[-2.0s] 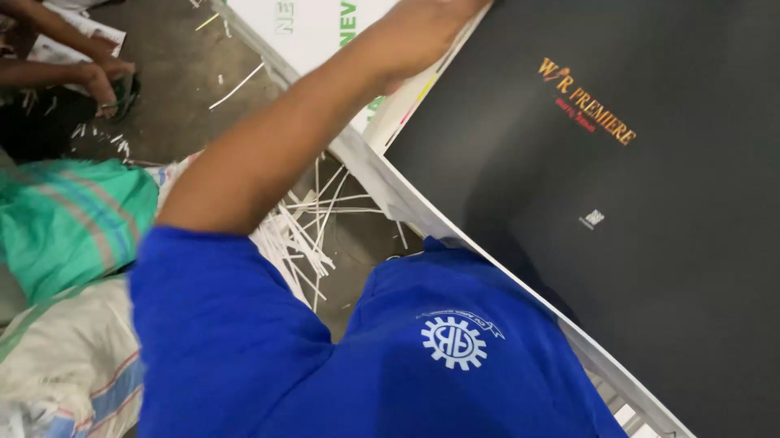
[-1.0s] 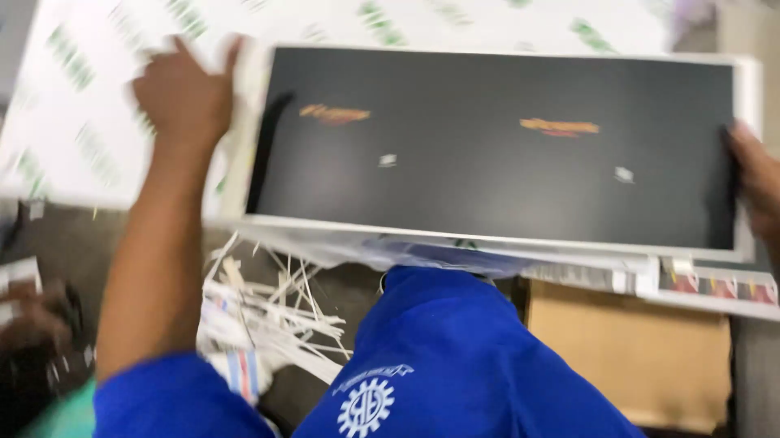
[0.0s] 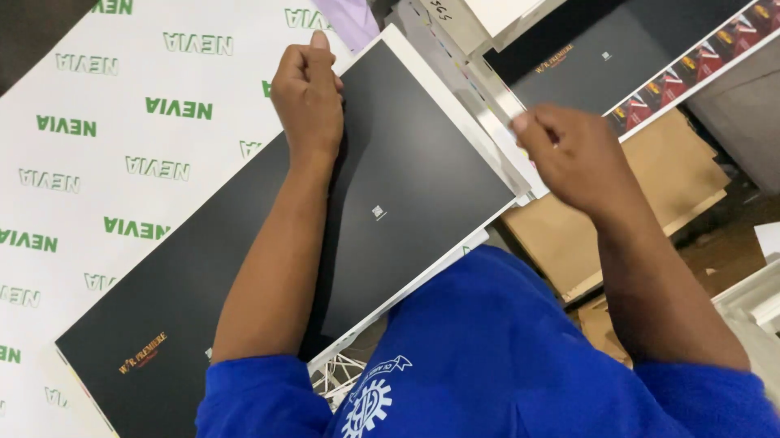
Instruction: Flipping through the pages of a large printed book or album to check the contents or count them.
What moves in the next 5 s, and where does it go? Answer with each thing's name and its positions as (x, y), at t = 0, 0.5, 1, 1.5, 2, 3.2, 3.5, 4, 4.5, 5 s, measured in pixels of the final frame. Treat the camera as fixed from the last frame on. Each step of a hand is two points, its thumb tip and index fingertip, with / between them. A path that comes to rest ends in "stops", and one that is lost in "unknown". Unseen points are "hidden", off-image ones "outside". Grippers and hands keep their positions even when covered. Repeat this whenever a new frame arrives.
stack of black printed sheets: (311, 249) (330, 239) (324, 228) (304, 242) (319, 229) (316, 226) (316, 227) (347, 223) (347, 213) (346, 202)
left hand: (319, 39)/(334, 72) (326, 39)/(340, 68) (324, 40)/(336, 69) (339, 45)/(345, 78) (337, 3)/(373, 82) (365, 28)/(359, 100) (349, 23)/(365, 86) (393, 44)/(396, 77) (392, 51)/(407, 69) (441, 63)/(426, 26)
right hand: (520, 122)/(522, 146) (504, 196)/(539, 187) (537, 179)/(514, 223) (499, 198)/(545, 225) (469, 254)/(511, 250) (532, 205)/(569, 242) (514, 201)/(554, 232) (578, 184)/(624, 216) (516, 230)/(556, 220) (541, 232)/(541, 212)

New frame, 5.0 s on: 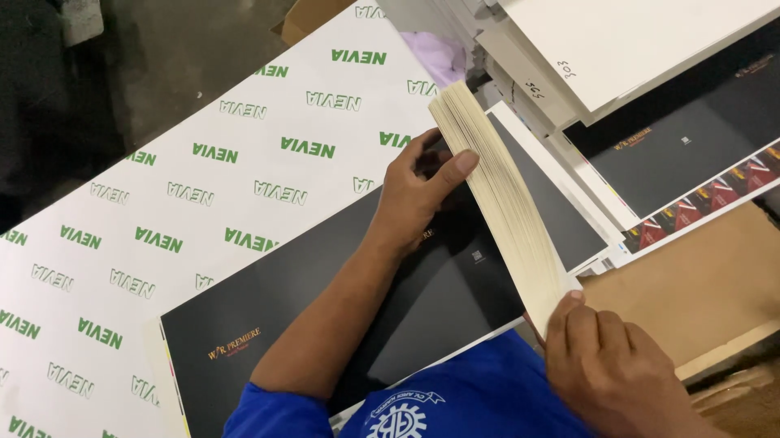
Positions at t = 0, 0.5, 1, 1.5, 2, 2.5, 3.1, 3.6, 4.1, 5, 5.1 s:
left hand: (468, 162)/(453, 132) (468, 166)/(453, 136) (466, 174)/(454, 139) (465, 175)/(407, 114) (470, 167)/(452, 174) (465, 165)/(450, 171) (463, 169)/(433, 126) (467, 166)/(443, 180) (463, 167)/(445, 178) (464, 165)/(436, 180) (459, 164)/(439, 174)
right hand: (578, 310)/(575, 290) (549, 322)/(586, 301) (553, 325)/(594, 304) (554, 316)/(601, 306) (585, 328)/(592, 306) (568, 332)/(594, 306) (562, 329)/(603, 309) (584, 330)/(592, 308) (565, 328)/(596, 308) (564, 335)/(588, 312) (581, 334)/(589, 309)

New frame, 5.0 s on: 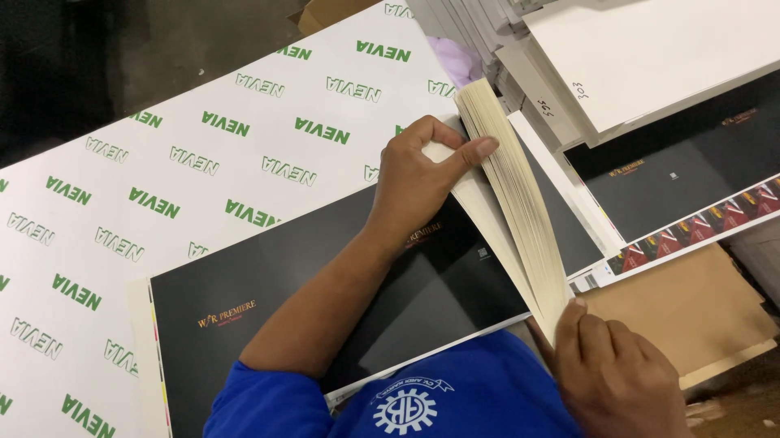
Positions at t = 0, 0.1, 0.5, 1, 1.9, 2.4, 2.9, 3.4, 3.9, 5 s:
left hand: (491, 150)/(456, 164) (487, 148)/(460, 159) (485, 147)/(460, 157) (458, 158)/(469, 141) (479, 150)/(454, 161) (476, 142)/(447, 158) (476, 149)/(451, 154) (471, 146)/(424, 101) (473, 143)/(443, 160) (470, 140)/(443, 152)
right hand: (557, 326)/(581, 304) (572, 325)/(583, 302) (576, 322)/(584, 295) (589, 320)/(591, 293) (571, 328)/(583, 301) (567, 326)/(572, 303) (578, 334)/(578, 305) (566, 324)/(590, 296) (561, 338)/(572, 309) (569, 336)/(570, 308)

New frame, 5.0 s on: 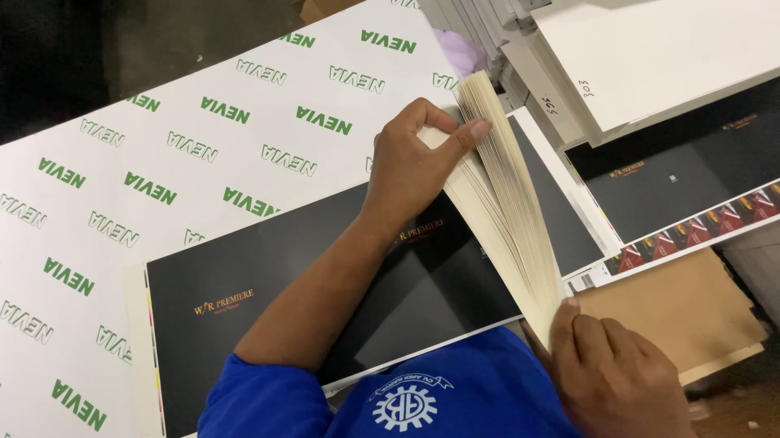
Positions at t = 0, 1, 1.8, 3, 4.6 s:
stack of black printed sheets: (383, 258) (386, 256) (370, 256) (359, 259) (400, 269)
left hand: (482, 129)/(453, 141) (453, 139)/(453, 134) (475, 135)/(447, 135) (464, 139)/(434, 129) (658, 58)/(613, 54)
right hand: (570, 332)/(572, 304) (572, 318)/(573, 298) (551, 320)/(568, 295) (543, 319)/(564, 288) (440, 321)/(410, 303)

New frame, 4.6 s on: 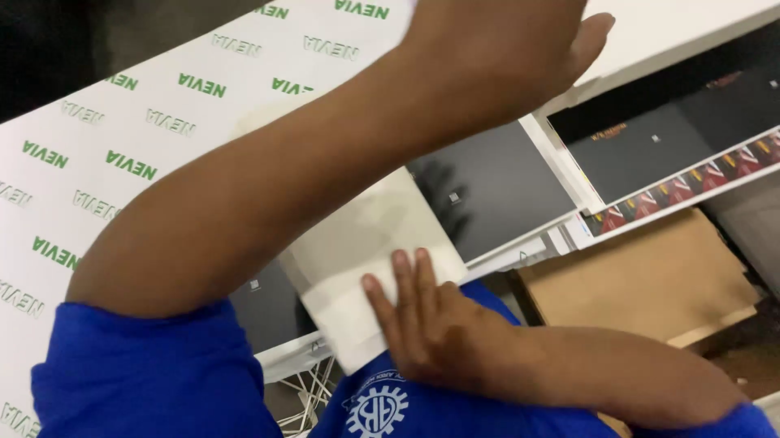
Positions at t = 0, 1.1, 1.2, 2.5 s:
stack of black printed sheets: (366, 243) (376, 213) (378, 208) (363, 211)
left hand: (595, 19)/(554, 17) (456, 84)/(447, 86) (459, 84)/(447, 87) (476, 77)/(442, 64)
right hand: (405, 292)/(374, 275) (585, 171)/(573, 188) (573, 181)/(589, 202) (527, 257)/(553, 245)

